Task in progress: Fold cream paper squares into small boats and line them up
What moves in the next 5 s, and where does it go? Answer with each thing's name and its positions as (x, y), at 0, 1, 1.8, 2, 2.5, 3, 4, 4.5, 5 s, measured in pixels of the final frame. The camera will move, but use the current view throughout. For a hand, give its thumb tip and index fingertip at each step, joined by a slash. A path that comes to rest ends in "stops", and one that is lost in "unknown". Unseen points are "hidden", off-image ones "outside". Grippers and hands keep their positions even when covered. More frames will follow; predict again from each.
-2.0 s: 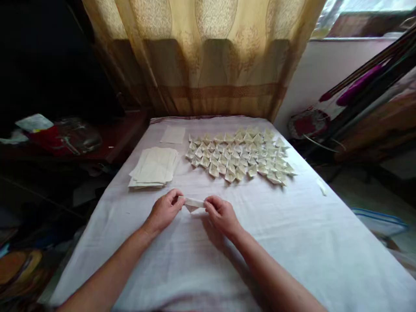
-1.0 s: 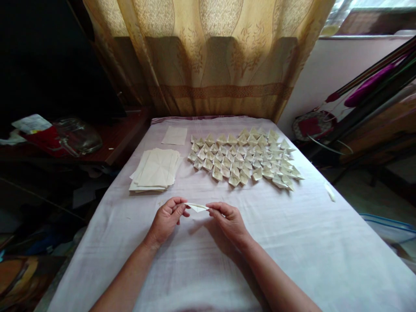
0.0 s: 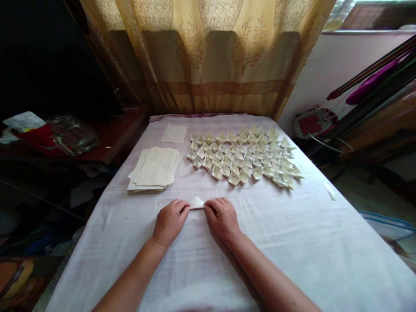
folded cream paper: (196, 204) (198, 205) (197, 205) (198, 204) (197, 205) (197, 205) (193, 178) stops
left hand: (188, 208)/(191, 209) (186, 212)/(190, 212) (184, 215)/(190, 210) (185, 216)/(189, 210) (182, 219)/(189, 208) (187, 211)/(188, 210) (183, 175)/(185, 176) (186, 178)/(187, 177) (186, 181)/(189, 179)
right hand: (207, 206)/(204, 208) (208, 213)/(205, 208) (208, 212)/(206, 209) (206, 215)/(205, 208) (206, 216)/(205, 207) (207, 210)/(205, 209) (203, 179)/(200, 184) (205, 180)/(201, 184) (205, 179)/(201, 181)

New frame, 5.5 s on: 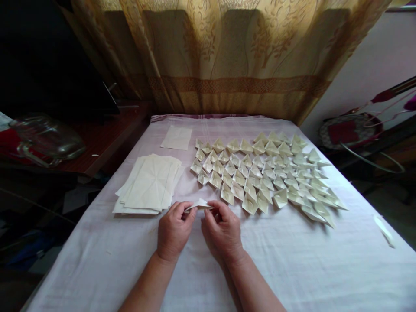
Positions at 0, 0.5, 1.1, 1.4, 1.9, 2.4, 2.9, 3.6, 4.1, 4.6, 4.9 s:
folded cream paper: (201, 205) (200, 206) (195, 205) (195, 203) (192, 203) (196, 204) (199, 209) (198, 213) stops
left hand: (193, 207)/(193, 206) (190, 207)/(193, 206) (188, 206)/(194, 205) (200, 211)/(197, 209) (193, 206)/(190, 198) (198, 209)/(196, 201) (208, 216)/(200, 204) (205, 216)/(200, 211) (205, 213)/(199, 213) stops
right hand: (210, 210)/(207, 205) (211, 212)/(205, 206) (206, 214)/(196, 208) (203, 214)/(195, 207) (205, 214)/(200, 202) (205, 213)/(200, 204) (210, 210)/(203, 204) (207, 211)/(200, 209) (205, 212)/(198, 211) (204, 214)/(198, 217) (205, 214)/(202, 217)

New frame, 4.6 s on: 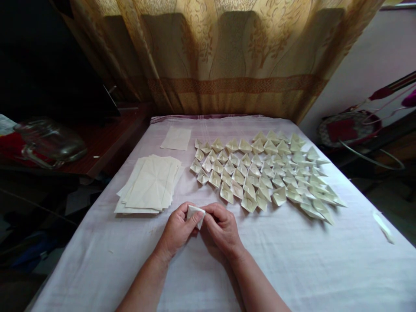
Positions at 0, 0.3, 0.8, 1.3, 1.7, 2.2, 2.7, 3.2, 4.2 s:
left hand: (204, 212)/(198, 216) (204, 212)/(198, 214) (200, 208)/(198, 211) (200, 208)/(197, 213) (200, 208)/(197, 215) (199, 206)/(197, 215) (198, 205)/(196, 212) (206, 218)/(201, 221) (209, 220)/(207, 223)
right hand: (204, 213)/(197, 216) (205, 213)/(201, 216) (206, 211)/(204, 218) (204, 212)/(204, 219) (202, 212)/(205, 219) (202, 210)/(205, 223) (200, 216)/(201, 211) (200, 214)/(200, 211) (209, 204)/(206, 212)

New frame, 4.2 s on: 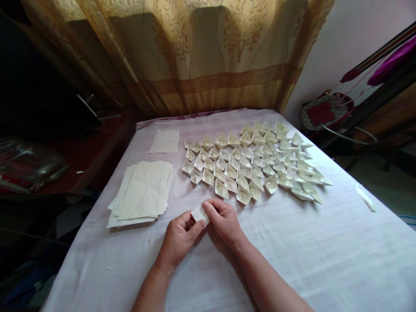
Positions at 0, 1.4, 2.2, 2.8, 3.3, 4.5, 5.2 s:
folded cream paper: (200, 215) (201, 216) (201, 220) (193, 211) (192, 215) (196, 232) (197, 230)
left hand: (205, 219)/(204, 222) (204, 222)/(202, 231) (193, 213)/(195, 224) (200, 215)/(195, 218) (199, 223)/(194, 228) (191, 262)/(202, 242) (190, 259)/(200, 242)
right hand: (203, 203)/(202, 211) (199, 210)/(200, 212) (198, 211)/(200, 211) (199, 210)/(206, 216) (195, 214)/(201, 221) (199, 234)/(193, 220) (211, 241)/(203, 230)

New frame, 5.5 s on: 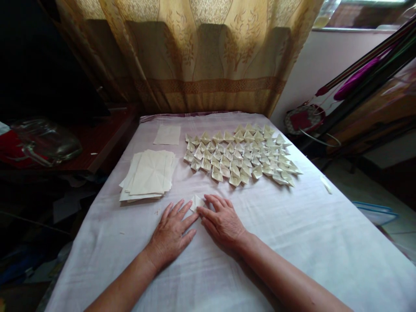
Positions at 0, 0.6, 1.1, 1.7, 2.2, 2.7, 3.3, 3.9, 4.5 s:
folded cream paper: (197, 205) (197, 204) (199, 206) (194, 204) (197, 203) (196, 205) (199, 208) stops
left hand: (191, 229)/(200, 213) (192, 230)/(198, 213) (198, 219)/(198, 212) (193, 226)/(200, 208) (194, 226)/(198, 211) (189, 225)/(195, 209) (194, 219)/(201, 214) (196, 222)/(205, 214) (198, 221)/(204, 215)
right hand: (204, 217)/(198, 208) (208, 214)/(202, 202) (207, 212)/(201, 202) (197, 206)/(193, 196) (207, 214)/(201, 202) (206, 212)/(201, 202) (209, 210)/(205, 212) (209, 211)/(201, 202) (213, 213)/(205, 213)

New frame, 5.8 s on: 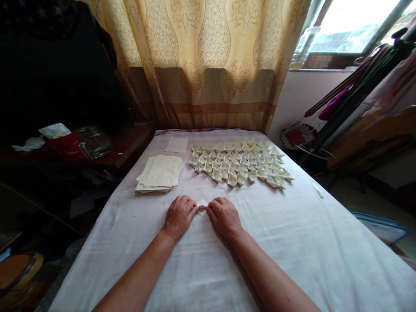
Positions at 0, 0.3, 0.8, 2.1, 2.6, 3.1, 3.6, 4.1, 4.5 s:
left hand: (197, 206)/(196, 209) (196, 205)/(194, 206) (196, 203)/(194, 205) (193, 204)/(196, 205) (197, 204)/(201, 203) (199, 203)/(202, 200) (201, 202)/(203, 202) (200, 201)/(201, 203) (196, 209)/(198, 211)

